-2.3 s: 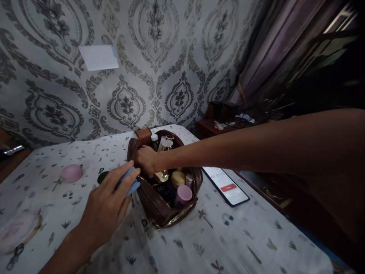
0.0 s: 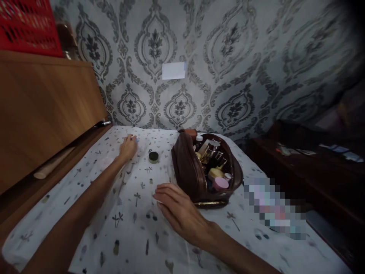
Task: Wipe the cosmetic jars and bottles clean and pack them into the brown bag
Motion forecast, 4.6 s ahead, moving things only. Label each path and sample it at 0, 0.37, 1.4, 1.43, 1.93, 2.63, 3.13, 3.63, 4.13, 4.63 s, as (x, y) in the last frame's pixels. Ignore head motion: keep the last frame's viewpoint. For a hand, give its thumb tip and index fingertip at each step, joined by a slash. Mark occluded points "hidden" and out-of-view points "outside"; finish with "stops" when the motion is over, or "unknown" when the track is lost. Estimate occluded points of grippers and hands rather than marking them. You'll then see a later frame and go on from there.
blue cloth: (145, 148) (136, 146) (164, 190) (164, 190) (146, 192) (141, 196) (144, 194) (144, 193) (147, 186) (149, 184)
rounded pink jar: hidden hidden (168, 190) (168, 189) (156, 192) (155, 190) (156, 185) (158, 186) (163, 188) (164, 188)
left hand: (137, 144)/(137, 139) (138, 150)/(137, 145) (162, 192)/(172, 182) (162, 191)/(172, 180) (160, 177)/(163, 178) (162, 175)/(158, 182) (157, 171)/(152, 176) (155, 168)/(159, 178) (158, 177)/(156, 182) (159, 180)/(157, 185)
right hand: (160, 204)/(150, 200) (157, 193)/(152, 192) unknown

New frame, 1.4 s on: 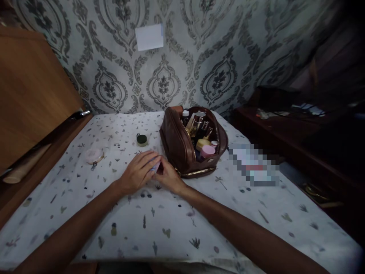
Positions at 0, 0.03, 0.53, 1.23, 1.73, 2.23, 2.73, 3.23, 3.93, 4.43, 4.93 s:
blue cloth: (154, 167) (154, 167) (137, 173) (133, 178) (134, 175) (135, 174) (137, 166) (138, 164) (140, 166) stops
rounded pink jar: (157, 166) (157, 165) (147, 172) (145, 169) (145, 164) (147, 165) (152, 166) (154, 165) (154, 164) (154, 163) (151, 170)
left hand: (152, 170)/(161, 158) (152, 169)/(161, 157) (149, 157)/(153, 158) (150, 153)/(149, 161) (144, 149)/(141, 156) (141, 147)/(149, 158) (146, 156)/(146, 161) (148, 159)/(146, 164) (151, 163)/(154, 154) (151, 164)/(156, 154) (151, 167)/(156, 159)

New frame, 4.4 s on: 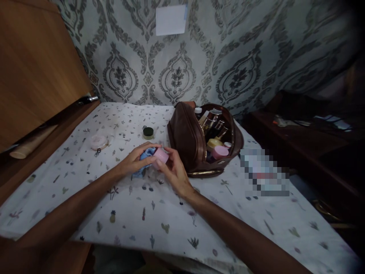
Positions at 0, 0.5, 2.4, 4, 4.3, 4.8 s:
blue cloth: (144, 159) (146, 160) (187, 163) (190, 104) (206, 95) (220, 84)
rounded pink jar: (161, 157) (156, 164) (200, 139) (225, 85) (233, 79) (238, 76)
left hand: (157, 157)/(163, 148) (158, 160)/(162, 153) (206, 107)/(199, 124) (220, 91)/(218, 78) (241, 67)/(231, 66) (241, 79)/(235, 64)
right hand: (158, 161)/(162, 148) (161, 160)/(154, 154) (207, 155)/(210, 118) (220, 88)/(228, 79) (237, 67)/(233, 76) (245, 58)/(236, 76)

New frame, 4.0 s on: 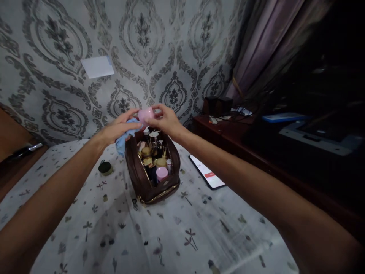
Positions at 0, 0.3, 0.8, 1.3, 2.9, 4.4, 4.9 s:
blue cloth: (124, 138) (132, 130) (138, 120) (129, 136) hidden hidden (140, 145)
rounded pink jar: (146, 116) (146, 114) (148, 111) (141, 112) (140, 131) hidden hidden
left hand: (141, 124)/(141, 111) (143, 107)/(143, 103) (149, 115)/(144, 103) (136, 103)/(144, 119) unknown
right hand: (142, 121)/(148, 111) (144, 105)/(146, 111) (146, 100)/(147, 112) (137, 119)/(145, 104) (141, 135)/(136, 127) unknown

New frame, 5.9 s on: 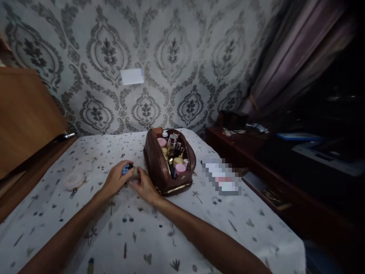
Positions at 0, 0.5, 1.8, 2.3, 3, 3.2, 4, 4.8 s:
blue cloth: (125, 170) (128, 179) (128, 185) (128, 186) (127, 187) (123, 187) (120, 185) (125, 179)
green jar with black lid: (133, 174) (135, 182) (134, 179) (133, 180) (132, 185) (131, 182) (128, 184) (131, 177)
left hand: (133, 167)/(134, 165) (135, 178)/(133, 177) (134, 181)/(138, 167) (130, 177)/(133, 178) (130, 183)/(133, 178) (133, 188)/(132, 174) (122, 167)/(127, 162) (133, 181)/(132, 167)
right hand: (130, 183)/(133, 167) (128, 192)/(132, 179) (134, 177)/(134, 179) (130, 182)/(133, 180) (133, 176)/(133, 186) (135, 172)/(131, 192) (133, 179)/(131, 177) (134, 177)/(135, 176)

